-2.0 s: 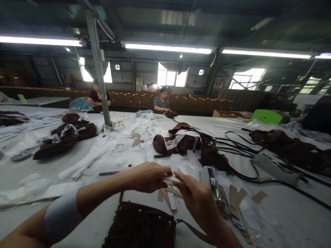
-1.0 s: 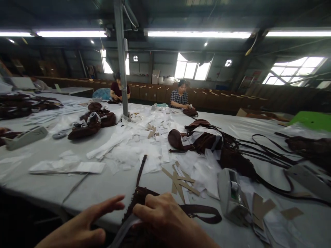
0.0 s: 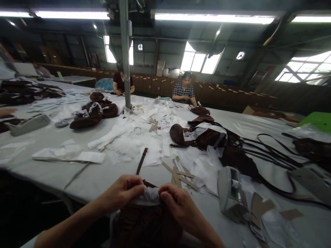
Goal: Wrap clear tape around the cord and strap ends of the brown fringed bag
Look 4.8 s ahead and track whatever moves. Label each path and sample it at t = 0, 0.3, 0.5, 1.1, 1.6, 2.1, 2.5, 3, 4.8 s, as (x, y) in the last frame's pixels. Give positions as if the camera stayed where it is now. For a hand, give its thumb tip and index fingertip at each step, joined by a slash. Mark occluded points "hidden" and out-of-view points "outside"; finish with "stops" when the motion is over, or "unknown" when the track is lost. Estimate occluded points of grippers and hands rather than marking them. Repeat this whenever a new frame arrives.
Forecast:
brown fringed bag: (145, 224) (152, 220) (157, 217) (158, 215) (160, 215) (158, 220) (157, 224) (160, 225) hidden
long bag strap wrapped in white tissue: (146, 197) (158, 192) (163, 193) (170, 196) (168, 191) (164, 198) (164, 204) (148, 204) (116, 149)
left hand: (145, 186)/(139, 194) (157, 182)/(149, 188) (163, 182)/(154, 186) (168, 184)/(163, 187) (173, 185)/(167, 187) (173, 192)/(169, 193) (174, 197)/(172, 201) (181, 195)/(180, 198) (77, 122)/(78, 122)
right hand: (164, 194)/(161, 201) (174, 192)/(177, 204) (171, 189)/(174, 200) (176, 191)/(178, 205) (175, 202)/(173, 205) (172, 208)/(171, 199) (171, 209)/(182, 192) (177, 202)/(171, 198) unknown

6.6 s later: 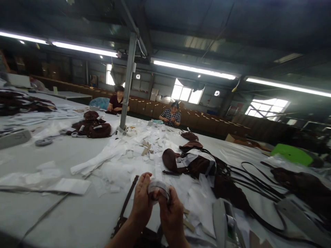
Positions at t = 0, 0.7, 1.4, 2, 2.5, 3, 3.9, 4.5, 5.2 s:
long bag strap wrapped in white tissue: (159, 190) (156, 202) (152, 205) (153, 213) (155, 201) (155, 197) (154, 203) (166, 206) (141, 211)
right hand: (159, 193)/(159, 195) (151, 204)/(155, 187) (159, 204)/(153, 198) (149, 216)/(151, 216) (149, 211)/(154, 210) (150, 205)/(158, 205) (155, 209)/(153, 202) (160, 212)/(165, 212) (174, 216)/(177, 222)

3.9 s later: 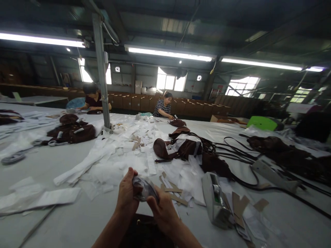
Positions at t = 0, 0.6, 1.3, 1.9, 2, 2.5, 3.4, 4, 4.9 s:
long bag strap wrapped in white tissue: (145, 189) (155, 190) (131, 200) (138, 190) (140, 188) (146, 195) (148, 194) (147, 189) (150, 188)
left hand: (134, 167)/(136, 174) (155, 173)/(155, 174) (132, 180)/(132, 189) (139, 172)/(135, 169) (139, 172)/(134, 170) (152, 184)/(150, 183) (142, 176)/(143, 179) (152, 184)/(153, 177) (150, 174)/(150, 172)
right hand: (146, 195)/(144, 189) (151, 196)/(156, 195) (164, 197)/(169, 201) (149, 197)/(144, 188) unknown

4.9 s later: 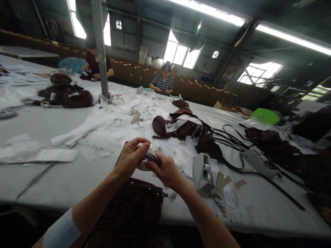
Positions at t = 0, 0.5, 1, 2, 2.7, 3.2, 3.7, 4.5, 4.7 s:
long bag strap wrapped in white tissue: (148, 161) (130, 148) (125, 155) (129, 171) (140, 182) (140, 187) (146, 177) (143, 175) (143, 176)
left hand: (150, 147)/(150, 146) (136, 131)/(132, 134) (132, 139)/(127, 140) (129, 150)/(128, 151) (141, 174)/(139, 178) (135, 176)/(135, 182) (143, 170)/(141, 175) (134, 168)/(131, 183) (134, 168)/(131, 183)
right hand: (146, 164)/(150, 164) (167, 165)/(154, 169) (163, 174)/(157, 178) (146, 170)/(150, 174) (145, 181)/(147, 181) (138, 195)/(145, 181) (148, 176)/(148, 172) (157, 174)/(151, 166) (151, 176)/(144, 172)

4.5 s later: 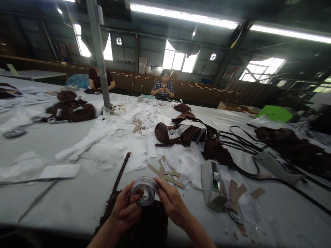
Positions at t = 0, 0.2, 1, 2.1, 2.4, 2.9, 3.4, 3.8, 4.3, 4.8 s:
long bag strap wrapped in white tissue: (145, 191) (144, 192) (148, 218) (141, 209) (140, 210) (139, 211) (136, 208) (138, 208) (145, 209) (145, 213)
tan cardboard strip: (174, 182) (174, 182) (174, 182) (171, 174) (170, 177) (176, 181) (181, 196) (147, 222) (146, 227) (143, 212)
left hand: (134, 182)/(132, 200) (134, 183)/(132, 201) (148, 208)/(147, 217) (138, 207)/(141, 215) (136, 206)/(138, 215) (136, 202)/(137, 214) (130, 198)/(132, 207) (135, 198)/(135, 210) (142, 209)/(145, 213) (142, 213)/(147, 207)
right hand: (159, 189)/(153, 179) (153, 192)/(146, 187) (153, 217)/(157, 214) (166, 184)/(167, 184) (170, 174)/(170, 174) (179, 172)/(180, 178) (178, 190)/(180, 183) (147, 221)/(148, 233) (145, 216)/(140, 214) (145, 219)/(141, 215)

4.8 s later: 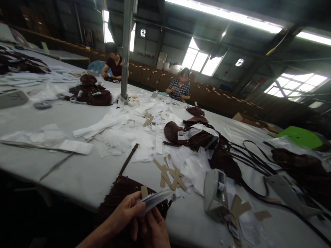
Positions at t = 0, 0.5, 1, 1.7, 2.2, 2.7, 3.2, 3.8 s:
long bag strap wrapped in white tissue: (148, 203) (146, 199) (147, 211) (149, 213) (150, 221) (148, 217) (152, 221) (150, 215)
tan cardboard strip: (146, 201) (148, 205) (147, 200) (150, 200) (151, 206) (151, 204) (152, 207) (150, 208)
left hand: (147, 203)/(151, 198) (145, 194)/(148, 198) (147, 212)/(147, 214) (152, 205)/(152, 214) (155, 198)/(149, 215) (152, 200)/(151, 217) (153, 219)/(157, 221) (154, 208)/(152, 213)
right hand: (148, 209)/(144, 204) (146, 223)/(150, 210) (157, 208)/(153, 208) (156, 216)/(152, 204) (153, 222)/(153, 219) (152, 220)/(150, 211) (156, 218)/(164, 191) (158, 208)/(151, 211)

